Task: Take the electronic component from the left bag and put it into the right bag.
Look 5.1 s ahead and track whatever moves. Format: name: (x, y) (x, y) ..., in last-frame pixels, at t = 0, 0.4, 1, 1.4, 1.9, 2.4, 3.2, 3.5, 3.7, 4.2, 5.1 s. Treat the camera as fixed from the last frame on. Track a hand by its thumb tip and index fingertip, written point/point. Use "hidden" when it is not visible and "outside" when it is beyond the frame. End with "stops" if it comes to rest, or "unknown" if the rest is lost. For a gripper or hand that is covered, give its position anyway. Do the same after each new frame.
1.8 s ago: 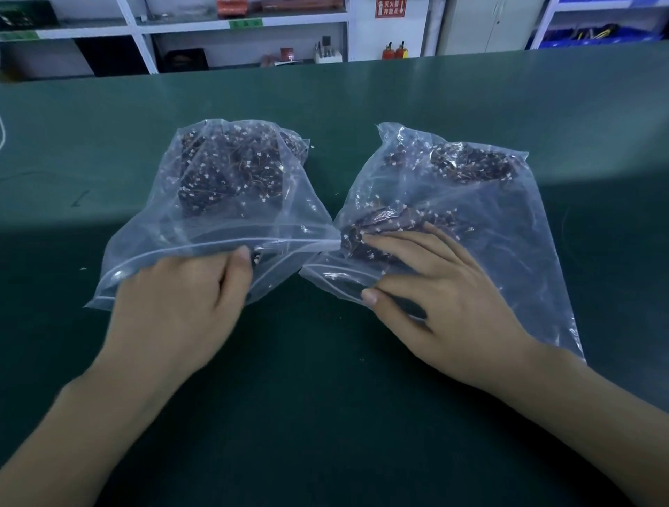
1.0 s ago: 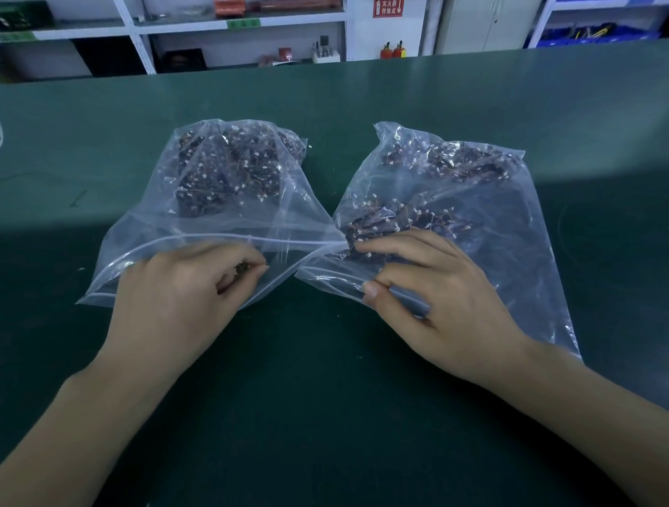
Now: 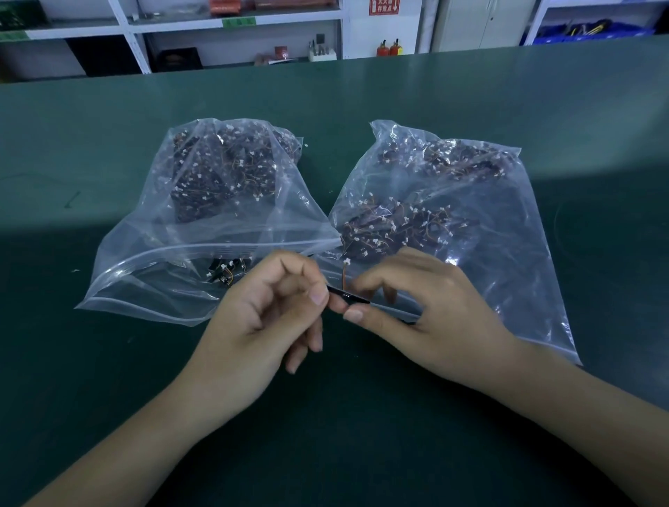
small black circuit board with wire: (346, 294) (342, 288) (335, 300) (337, 302) (341, 303) (341, 307) (330, 290) (351, 280) (362, 282) hidden hidden
left hand: (321, 293)/(321, 296) (323, 298)/(320, 292) (317, 297)/(316, 317) (320, 301)/(319, 319) (322, 303)/(321, 322) (324, 310)/(323, 328) (310, 289)/(318, 278) (327, 303)/(335, 292) (335, 295)/(347, 283) (333, 297)/(349, 282) (238, 278)/(223, 283)
right hand: (350, 305)/(360, 296) (359, 277)/(355, 298) (350, 301)/(348, 308) (352, 303)/(350, 311) (354, 304)/(355, 310) (354, 307)/(355, 313) (374, 299)/(356, 259) (398, 266)/(379, 266) (401, 266)/(380, 273) (393, 276)/(369, 282) (376, 300)/(352, 282)

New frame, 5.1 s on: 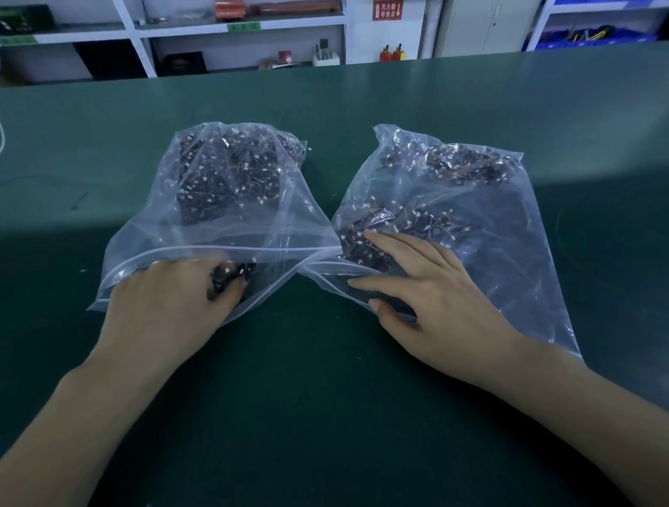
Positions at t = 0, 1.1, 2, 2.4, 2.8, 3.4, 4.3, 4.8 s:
small black circuit board with wire: (226, 276) (340, 308) (342, 310) (344, 312) (345, 314) (347, 306) (345, 294) (350, 275)
left hand: (243, 280)/(228, 285) (320, 294)/(316, 288) (326, 303)/(321, 329) (327, 305)/(320, 331) (328, 307)/(321, 332) (330, 301)/(331, 312) (322, 292)/(331, 287) (347, 305)/(360, 280)
right hand: (378, 303)/(355, 284) (356, 327)/(347, 312) (358, 308)/(350, 324) (358, 308)/(352, 325) (358, 307)/(354, 327) (357, 305)/(353, 321) (406, 271)/(379, 278) (403, 278)/(366, 271)

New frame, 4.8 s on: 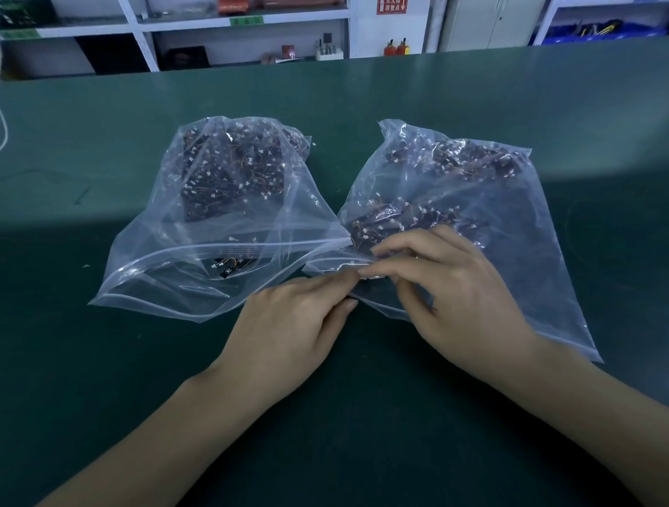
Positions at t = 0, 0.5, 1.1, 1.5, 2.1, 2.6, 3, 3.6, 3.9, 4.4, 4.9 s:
small black circuit board with wire: hidden hidden (229, 265) (237, 265) (343, 286) (351, 292) (354, 293) (353, 294) (367, 270) (350, 262) (369, 277)
left hand: (352, 302)/(366, 277) (333, 289)/(345, 290) (247, 263)/(220, 281) (249, 269)/(235, 281) (314, 289)/(307, 300) (330, 293)/(327, 306) (335, 297)/(329, 311) (339, 295)/(327, 310) (354, 275)/(346, 290) (335, 268)/(331, 279) (349, 284)/(352, 288)
right hand: (409, 275)/(372, 268) (394, 298)/(362, 282) (371, 298)/(360, 285) (371, 296)/(361, 286) (364, 287)/(355, 269) (366, 288)/(358, 297) (366, 286)/(362, 299) (360, 288)/(358, 302) (380, 270)/(368, 287) (366, 294)/(361, 274) (408, 265)/(388, 277)

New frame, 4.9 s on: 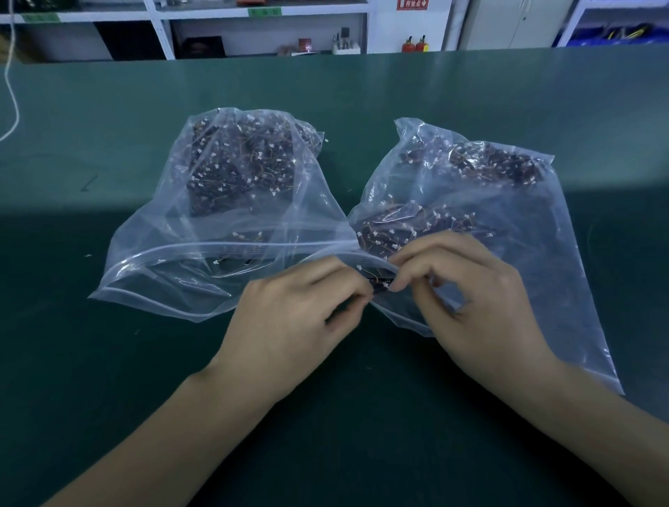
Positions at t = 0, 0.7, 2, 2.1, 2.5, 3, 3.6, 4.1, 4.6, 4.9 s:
small black circuit board with wire: hidden hidden (243, 258) (253, 261) (297, 273) (371, 293) (364, 288) (367, 292) (368, 293) (369, 285)
left hand: (357, 291)/(359, 295) (282, 250)/(255, 289) (255, 250)/(253, 261) (254, 242)/(255, 248) (289, 243)/(297, 235) (366, 298)/(360, 293) (344, 288)/(349, 295) (346, 293)/(351, 301) (348, 292)/(352, 303) (347, 284)/(361, 282)
right hand: (420, 274)/(398, 286) (409, 307)/(375, 305) (388, 309)/(371, 301) (385, 309)/(370, 307) (383, 299)/(374, 285) (380, 292)/(376, 291) (382, 293)/(379, 291) (384, 298)/(380, 297) (384, 297)/(380, 297) (384, 291)/(380, 281)

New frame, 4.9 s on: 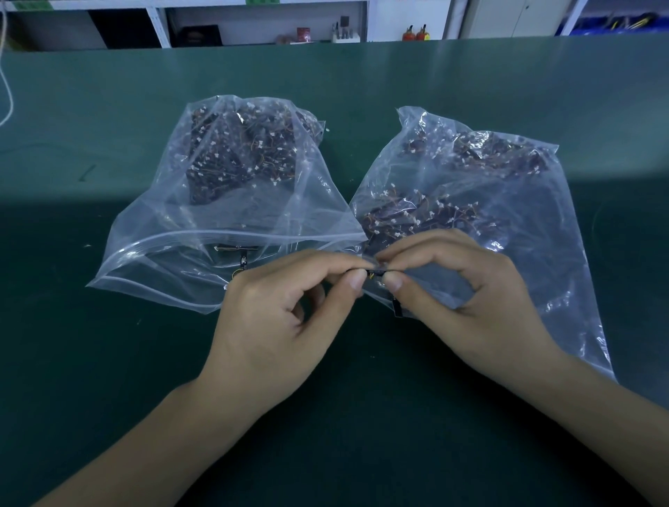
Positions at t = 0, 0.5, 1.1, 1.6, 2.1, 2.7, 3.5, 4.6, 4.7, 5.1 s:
small black circuit board with wire: (374, 273) (386, 291) hidden hidden hidden hidden hidden hidden hidden hidden
small black circuit board with wire: (243, 261) (243, 261) (238, 262) (235, 263) (351, 305) (378, 274) (382, 276) (380, 286) (383, 291) (375, 259)
left hand: (352, 272)/(366, 270) (362, 287)/(369, 283) (284, 245)/(256, 290) (256, 261)/(243, 266) (381, 297)/(374, 288) (366, 276)/(372, 270) (363, 276)/(368, 293) (366, 284)/(367, 304) (368, 287)/(366, 307) (340, 260)/(358, 253)
right hand: (389, 279)/(385, 269) (428, 268)/(412, 266) (414, 292)/(378, 291) (405, 289)/(380, 287) (400, 285)/(380, 273) (399, 273)/(380, 281) (396, 267)/(391, 284) (392, 277)/(391, 293) (393, 282)/(394, 298) (388, 280)/(387, 251)

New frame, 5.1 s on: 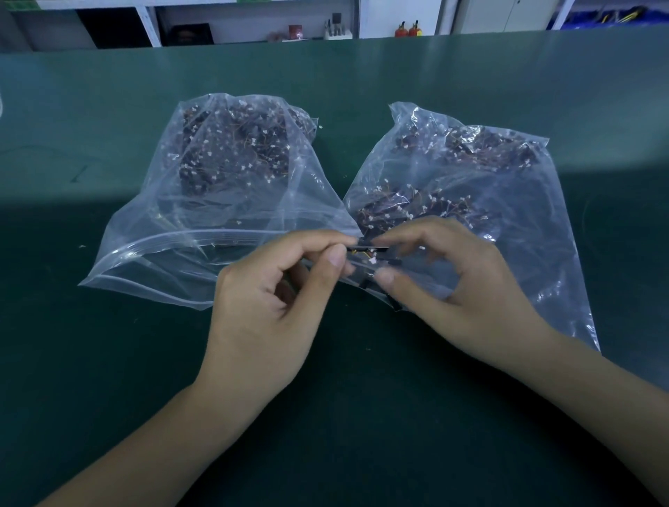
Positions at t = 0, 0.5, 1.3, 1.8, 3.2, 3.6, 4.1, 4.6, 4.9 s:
small black circuit board with wire: (365, 250) (377, 264) hidden hidden hidden hidden hidden hidden hidden
small black circuit board with wire: hidden hidden hidden (230, 248) (368, 279) (371, 282) (371, 284) (358, 280) (370, 277)
left hand: (333, 254)/(351, 246) (359, 272)/(365, 273) (253, 225)/(232, 273) (232, 252)/(218, 254) (352, 293)/(374, 255) (356, 298)/(377, 256) (353, 299)/(383, 256) (338, 283)/(357, 270) (347, 275)/(359, 272)
right hand: (380, 273)/(379, 245) (423, 256)/(406, 253) (400, 282)/(372, 274) (394, 284)/(371, 277) (384, 273)/(384, 288) (383, 279)/(382, 287) (384, 282)/(385, 290) (398, 285)/(383, 268) (416, 262)/(390, 261)

